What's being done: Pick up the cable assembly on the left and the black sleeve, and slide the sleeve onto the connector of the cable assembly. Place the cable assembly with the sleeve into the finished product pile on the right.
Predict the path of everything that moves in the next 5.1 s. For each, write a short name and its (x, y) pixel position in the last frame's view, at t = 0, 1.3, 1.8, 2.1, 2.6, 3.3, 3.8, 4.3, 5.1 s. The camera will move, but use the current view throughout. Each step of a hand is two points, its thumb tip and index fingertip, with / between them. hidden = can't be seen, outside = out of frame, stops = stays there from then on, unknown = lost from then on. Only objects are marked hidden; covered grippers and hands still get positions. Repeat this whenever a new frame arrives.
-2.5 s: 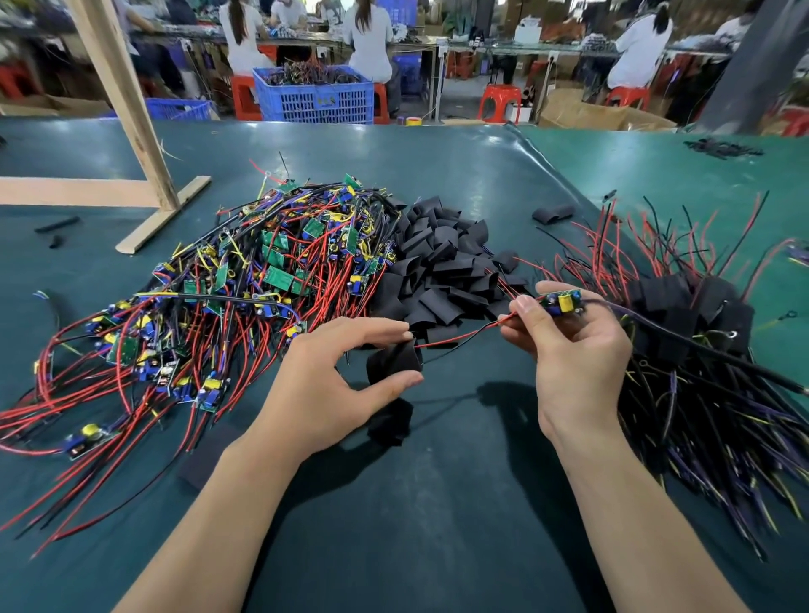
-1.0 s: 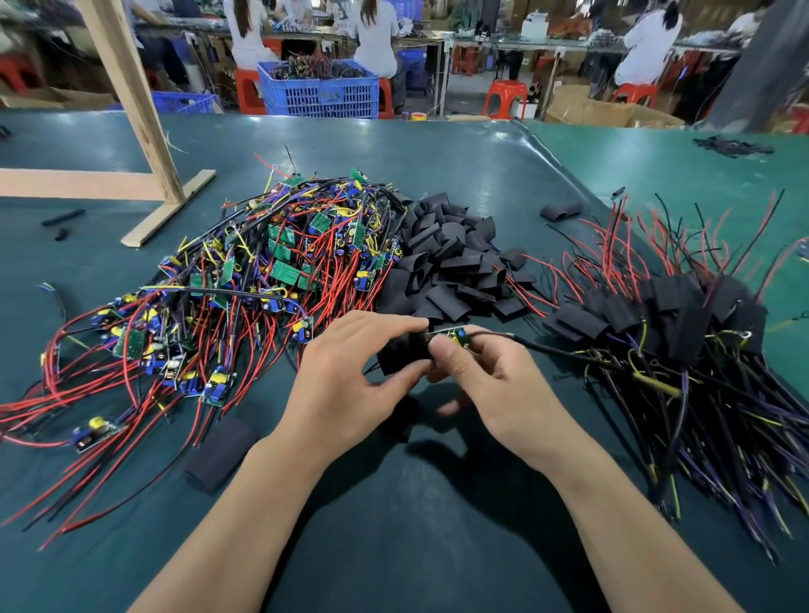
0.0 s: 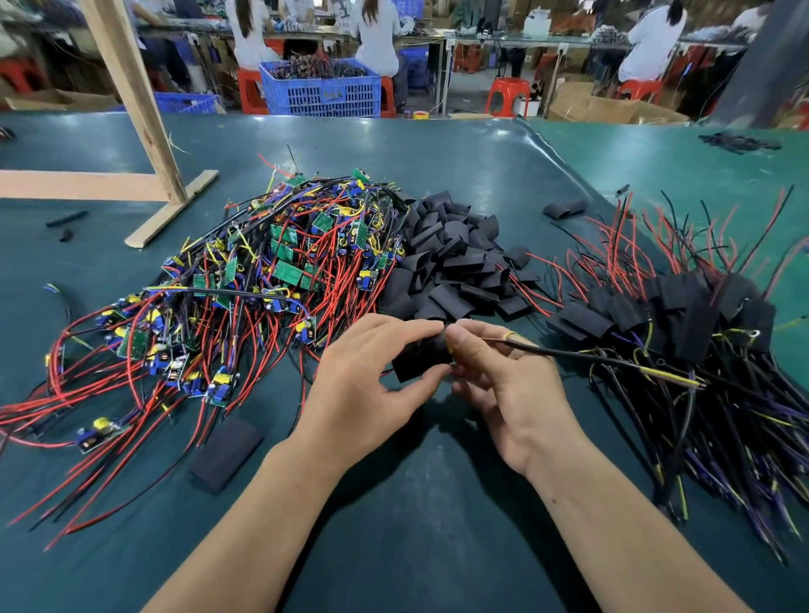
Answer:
cable assembly with circuit board: (453, 341) (451, 342) (453, 343) (449, 339) (454, 338) (496, 315) (560, 282) hidden hidden
black sleeve: (421, 355) (420, 348) (427, 350) (420, 348) (433, 344) (479, 317) (546, 280) hidden hidden
left hand: (441, 362)/(436, 321) (433, 363)/(423, 319) (440, 369)/(430, 327) (432, 360)/(426, 322) (439, 366)/(429, 315) (416, 344)/(409, 331) (371, 307)/(377, 309) (400, 337)/(404, 323) (400, 364)/(397, 325)
right hand: (450, 334)/(451, 327) (452, 332)/(446, 334) (451, 337)/(455, 341) (448, 340)/(445, 332) (436, 339)/(436, 345) (488, 307)/(484, 332) (570, 273)/(563, 296) (631, 293)/(589, 293) (494, 312)/(476, 339)

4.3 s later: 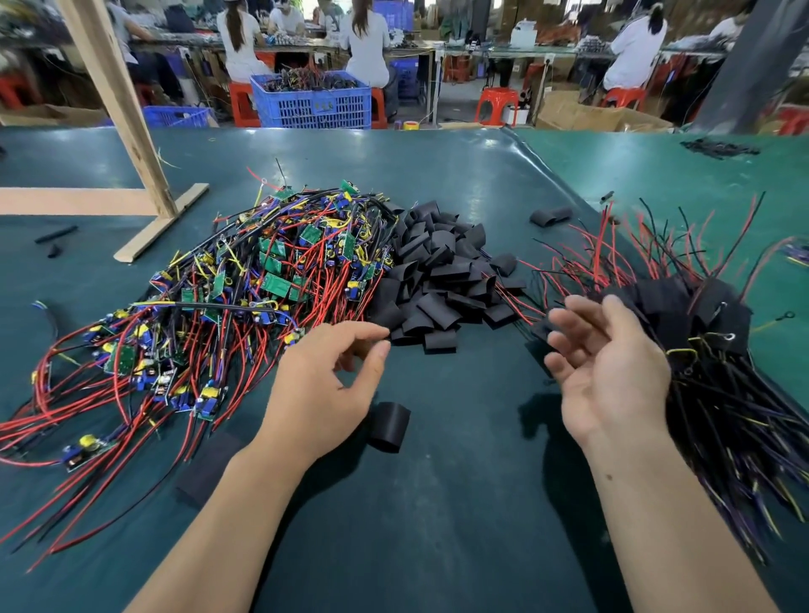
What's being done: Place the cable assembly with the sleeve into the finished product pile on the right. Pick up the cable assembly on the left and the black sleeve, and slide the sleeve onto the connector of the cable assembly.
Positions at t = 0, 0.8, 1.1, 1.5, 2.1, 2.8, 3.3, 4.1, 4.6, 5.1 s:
cable assembly with circuit board: (291, 340) (291, 340) (291, 340) (291, 340) (291, 340) (295, 340) (417, 347) (537, 306) (539, 307) (534, 313)
black sleeve: hidden hidden hidden hidden (359, 365) (370, 370) (370, 369) (371, 368) (370, 330) (365, 329)
black sleeve: (440, 341) (440, 341) (440, 341) (420, 345) (426, 364) stops
left hand: (385, 347)/(390, 333) (387, 373)/(384, 335) (379, 367)/(376, 339) (379, 367)/(374, 349) (380, 362)/(375, 339) (307, 333)/(289, 326) (405, 366)/(424, 322) (381, 374)/(382, 342) (376, 342)/(369, 303) (375, 342)/(366, 301)
right hand: (610, 299)/(569, 300) (478, 320)/(462, 347) (414, 360)/(428, 319) (413, 369)/(424, 332) (429, 367)/(425, 347) (426, 363)/(426, 354) (415, 342)/(405, 342) (535, 289)/(540, 280) (525, 296)/(537, 280) (524, 299)/(537, 281)

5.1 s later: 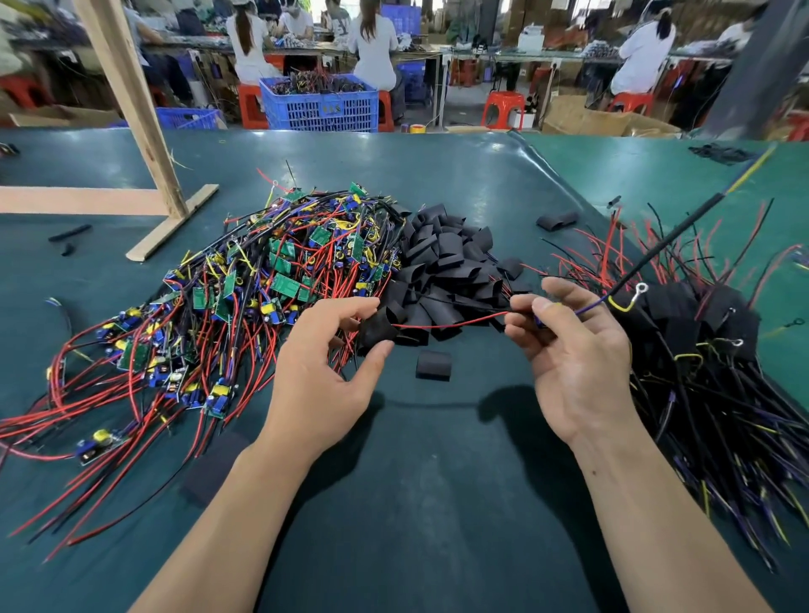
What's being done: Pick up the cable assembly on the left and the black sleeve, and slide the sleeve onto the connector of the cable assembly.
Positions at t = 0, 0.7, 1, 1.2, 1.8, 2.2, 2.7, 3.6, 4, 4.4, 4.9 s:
cable assembly with circuit board: (544, 316) (542, 314) (542, 316) (538, 320) (521, 333) (453, 351) (448, 342) (444, 344) (438, 349) (439, 359) (450, 348)
black sleeve: (374, 330) (378, 331) (372, 330) (373, 327) (400, 349) (410, 359) (416, 354) (421, 353) (416, 358) (413, 367) (428, 351)
left hand: (384, 343)/(376, 302) (385, 349)/(378, 306) (382, 343)/(372, 298) (379, 342)/(368, 297) (402, 368)/(401, 319) (413, 371)/(412, 330) (419, 371)/(416, 325) (420, 368)/(420, 328) (423, 367)/(425, 331) (433, 377)/(432, 337) (419, 370)/(408, 339)
right hand: (532, 302)/(545, 285) (515, 310)/(522, 294) (517, 312)/(521, 296) (515, 313)/(519, 301) (510, 317)/(503, 306) (460, 335)/(452, 322) (461, 334)/(463, 330) (449, 348)/(455, 335) (440, 352)/(444, 348) (433, 355)/(437, 355) (450, 342)/(456, 342)

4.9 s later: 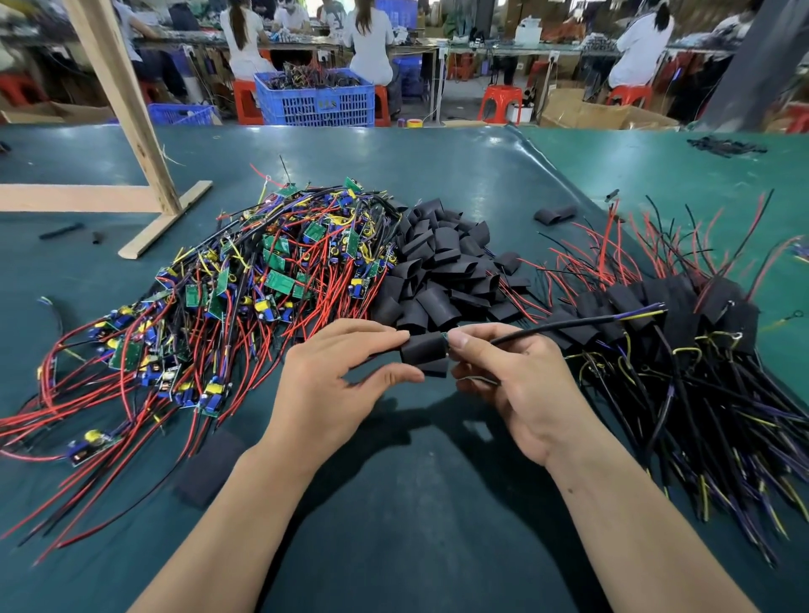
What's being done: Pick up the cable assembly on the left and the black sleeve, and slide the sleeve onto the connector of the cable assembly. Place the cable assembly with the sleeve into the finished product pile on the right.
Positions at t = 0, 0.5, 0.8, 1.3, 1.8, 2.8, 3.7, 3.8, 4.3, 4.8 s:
cable assembly with circuit board: (445, 344) (444, 341) (445, 351) (449, 342) (447, 345) (566, 276) hidden hidden hidden hidden
black sleeve: (423, 348) (421, 344) (425, 352) (427, 349) (424, 354) (551, 263) hidden hidden hidden hidden
left hand: (415, 367)/(403, 335) (415, 364)/(401, 327) (415, 369)/(406, 330) (414, 362)/(407, 328) (419, 371)/(409, 332) (383, 324)/(369, 292) (354, 347)/(343, 323) (352, 349)/(341, 327) (327, 339)/(313, 320) (314, 327)/(328, 296)
right hand: (446, 338)/(451, 338) (452, 334)/(457, 335) (442, 349)/(445, 346) (465, 332)/(467, 334) (462, 339)/(455, 335) (547, 287)/(548, 298) (514, 320)/(508, 301) (487, 333)/(479, 318) (471, 346)/(458, 333) (470, 345)/(457, 335)

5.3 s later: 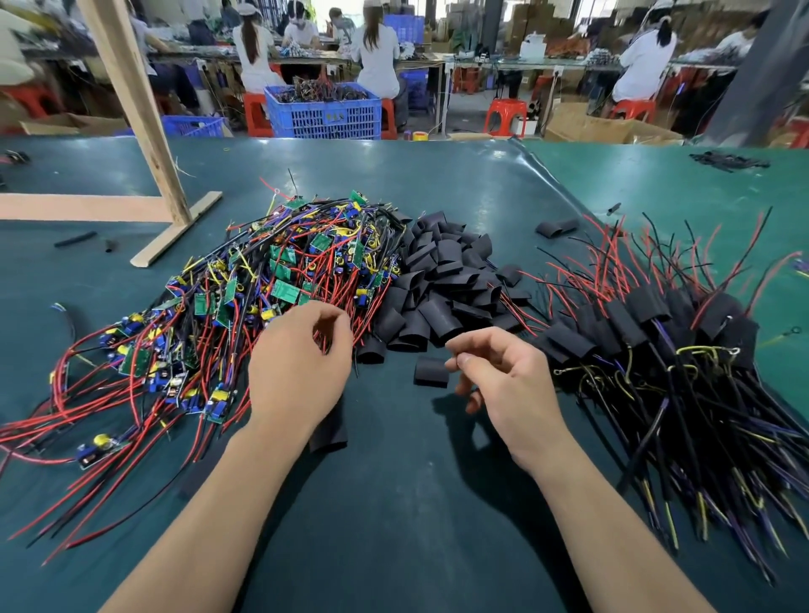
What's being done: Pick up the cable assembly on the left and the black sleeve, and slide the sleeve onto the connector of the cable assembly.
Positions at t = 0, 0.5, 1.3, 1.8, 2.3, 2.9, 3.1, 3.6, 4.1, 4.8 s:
cable assembly with circuit board: hidden (349, 245) (502, 317) (459, 343) (569, 316) (596, 314) (595, 314) (596, 315) (586, 318) (588, 322)
black sleeve: (431, 372) (431, 372) (431, 372) (416, 382) (402, 347) (405, 344) (408, 346) (407, 339) (401, 336) (399, 338)
left hand: (341, 313)/(347, 315) (356, 251)/(356, 256) (415, 352)/(407, 354) (429, 383)/(434, 369) (413, 364)/(412, 325) (407, 359)/(399, 325) (410, 360)/(402, 325) (408, 358)/(398, 322) (403, 351)/(392, 317) (405, 351)/(391, 317)
right hand: (462, 361)/(448, 352) (465, 363)/(451, 352) (495, 318)/(488, 302) (451, 354)/(451, 331) (527, 309)/(553, 286) (553, 303)/(577, 286) (551, 302)/(574, 288) (552, 301)/(575, 289) (541, 304)/(561, 290) (543, 312)/(565, 299)

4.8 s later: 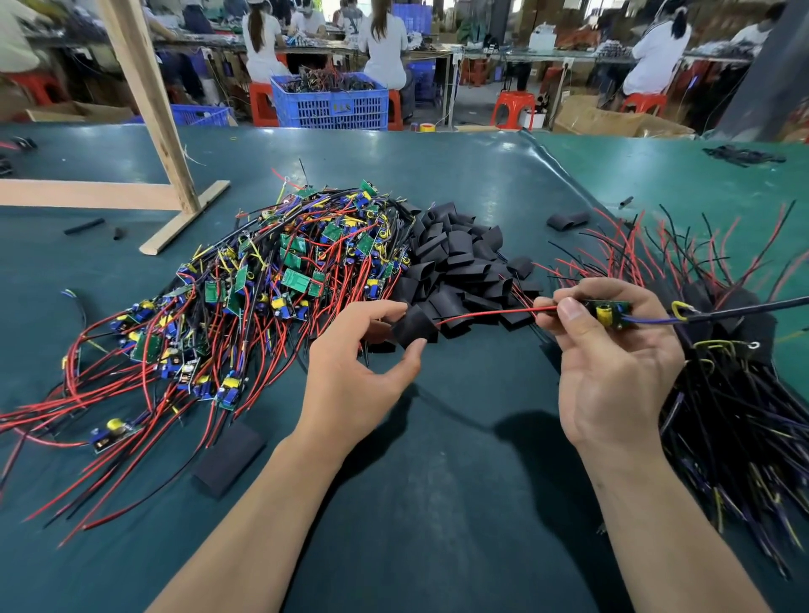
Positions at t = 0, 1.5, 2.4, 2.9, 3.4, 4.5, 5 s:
cable assembly with circuit board: (607, 313) (598, 310) (597, 312) (596, 314) (596, 313) (530, 325) (519, 328)
black sleeve: (412, 327) (400, 311) (405, 318) (411, 326) (412, 328) (434, 340) (433, 361)
left hand: (417, 341)/(404, 306) (398, 328)/(383, 297) (404, 333)/(389, 293) (398, 337)/(396, 298) (398, 341)/(398, 302) (436, 363)/(432, 320) (438, 368)/(432, 354)
right hand: (560, 302)/(583, 289) (554, 302)/(572, 292) (555, 302)/(573, 291) (552, 305)/(570, 291) (551, 302)/(569, 295) (491, 325)/(508, 309) (495, 319)/(495, 319)

